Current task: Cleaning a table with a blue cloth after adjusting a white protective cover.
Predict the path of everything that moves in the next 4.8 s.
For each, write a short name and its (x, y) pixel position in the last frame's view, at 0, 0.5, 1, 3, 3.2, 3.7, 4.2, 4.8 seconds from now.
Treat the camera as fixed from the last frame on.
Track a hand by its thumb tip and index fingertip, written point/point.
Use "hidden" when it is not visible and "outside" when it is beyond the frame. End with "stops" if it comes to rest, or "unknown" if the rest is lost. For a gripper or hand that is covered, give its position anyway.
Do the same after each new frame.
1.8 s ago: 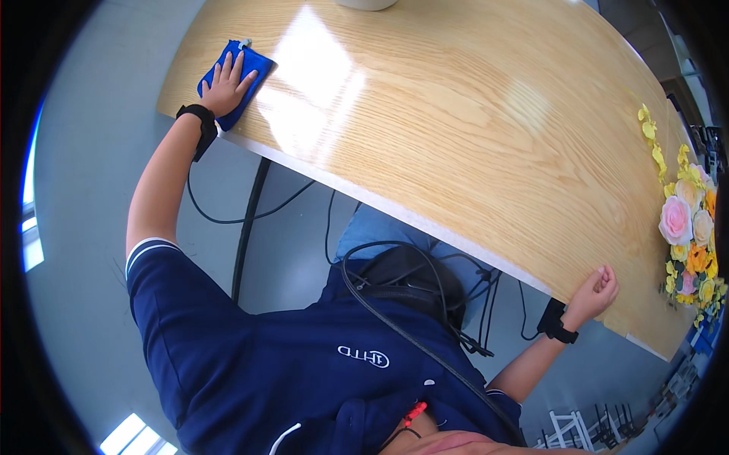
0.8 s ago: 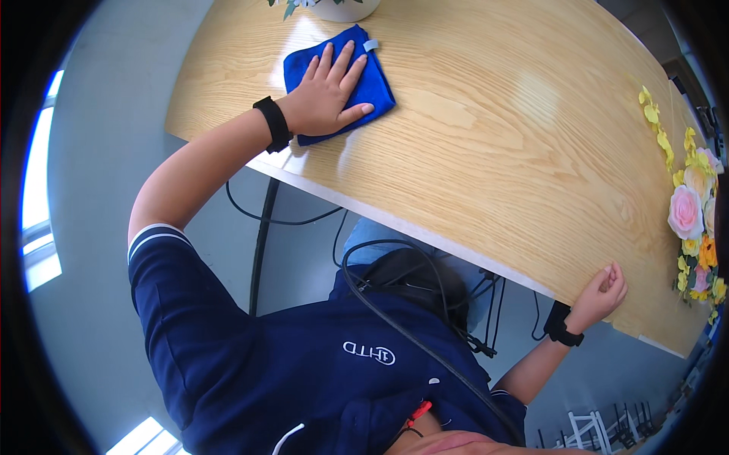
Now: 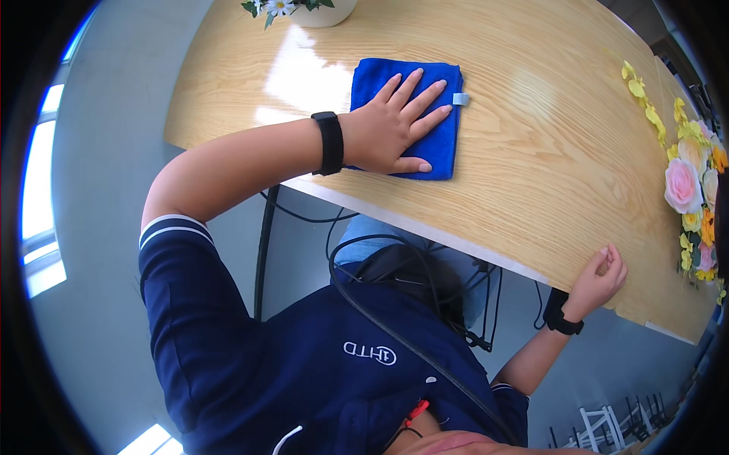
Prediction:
blue cleaning cloth: (406, 118) hidden hidden (429, 121) stops

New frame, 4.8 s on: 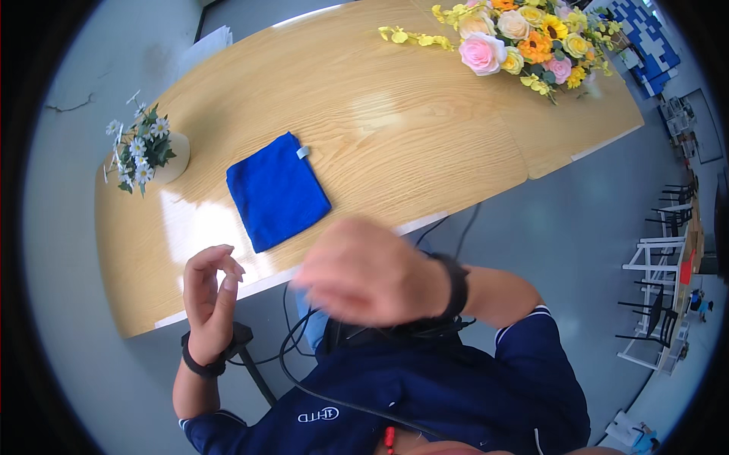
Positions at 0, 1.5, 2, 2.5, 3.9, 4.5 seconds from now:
left hand: (235, 278)/(229, 250) (277, 310)/(283, 290) (220, 305)/(219, 289) (252, 312)/(245, 297) (283, 262)/(258, 235) (275, 265)/(245, 233)
right hand: (327, 299)/(317, 284) outside outside (337, 319)/(328, 307) (285, 286)/(268, 245) (281, 260)/(271, 230)

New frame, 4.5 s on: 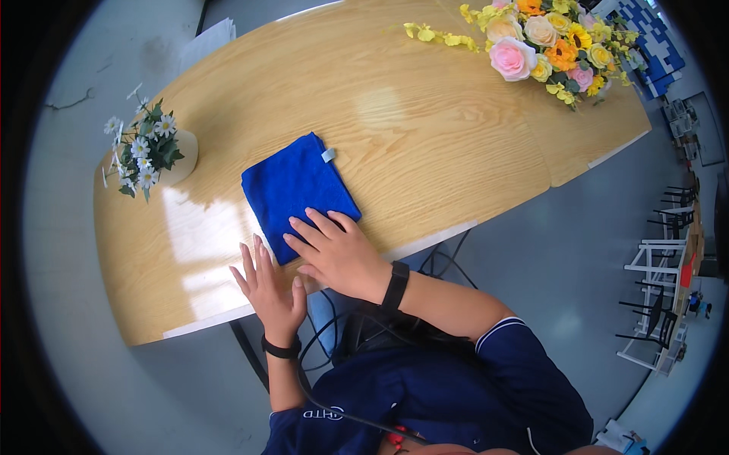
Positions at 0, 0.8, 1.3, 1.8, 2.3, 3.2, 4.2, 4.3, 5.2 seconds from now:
blue cleaning cloth: (300, 196) (306, 210) (315, 212) (425, 171) (541, 141) (326, 207) (527, 152) (519, 153) (357, 215)
left hand: (295, 275)/(262, 241) (295, 268)/(257, 240) (277, 269)/(252, 242) (274, 268)/(247, 242) (281, 265)/(251, 242) (292, 262)/(255, 239) (286, 263)/(256, 239) stops
right hand: (303, 270)/(291, 238) (310, 289)/(302, 258) (318, 300)/(301, 266) (422, 235)/(422, 207) (528, 167)/(531, 150) (343, 292)/(331, 255) (502, 183)/(511, 161) (493, 189)/(501, 165) (374, 295)/(358, 267)

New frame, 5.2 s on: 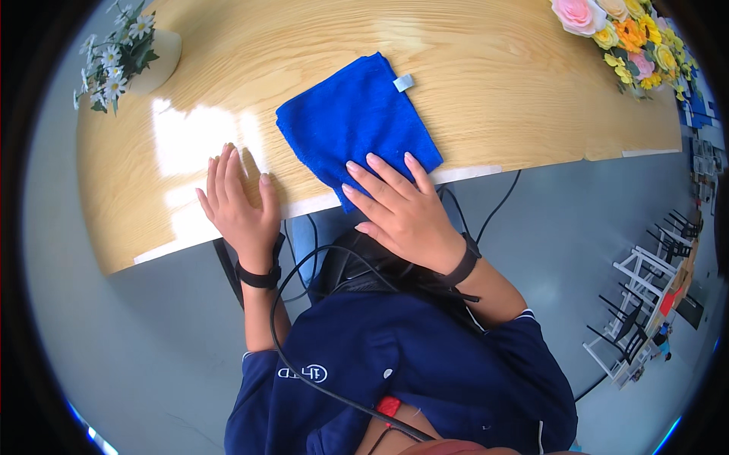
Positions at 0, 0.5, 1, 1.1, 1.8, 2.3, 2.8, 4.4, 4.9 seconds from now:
blue cleaning cloth: (359, 129) (360, 129) (361, 130) (362, 130) (362, 130) (511, 103) (589, 122) (572, 99) (315, 139)

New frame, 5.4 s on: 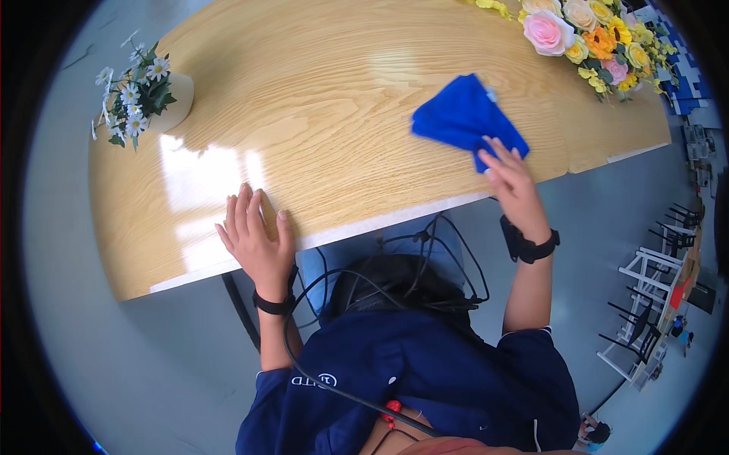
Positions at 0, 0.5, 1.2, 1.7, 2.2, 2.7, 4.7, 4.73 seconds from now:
blue cleaning cloth: (470, 121) (545, 124) (352, 179) (551, 135) (551, 134) (548, 134) (416, 109) (428, 106)
right hand: (490, 173)/(482, 155) (514, 151)/(524, 135) (382, 239)/(375, 227) (542, 171)/(544, 156) (538, 171)/(542, 154) (523, 167)/(531, 149) (428, 166)/(421, 149) (440, 161)/(433, 143)

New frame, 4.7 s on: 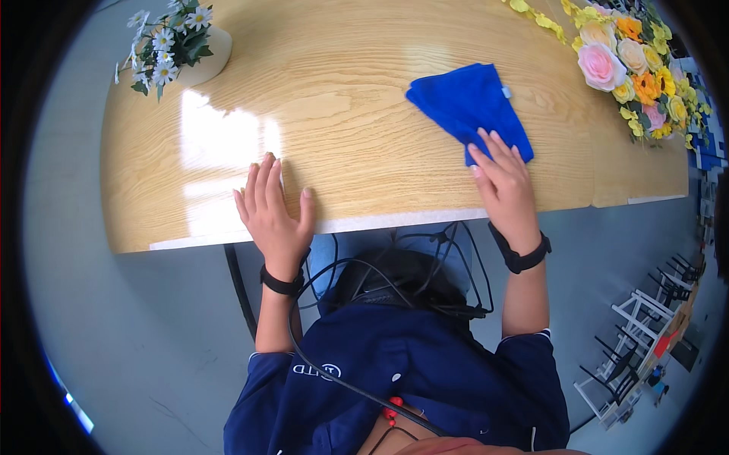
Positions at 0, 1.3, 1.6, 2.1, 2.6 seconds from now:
blue cleaning cloth: (473, 111) (445, 123) (402, 134) stops
right hand: (476, 169)/(471, 150) (424, 187)/(425, 160) (392, 209)/(387, 178) (504, 182)/(504, 163) (425, 215)/(420, 199)

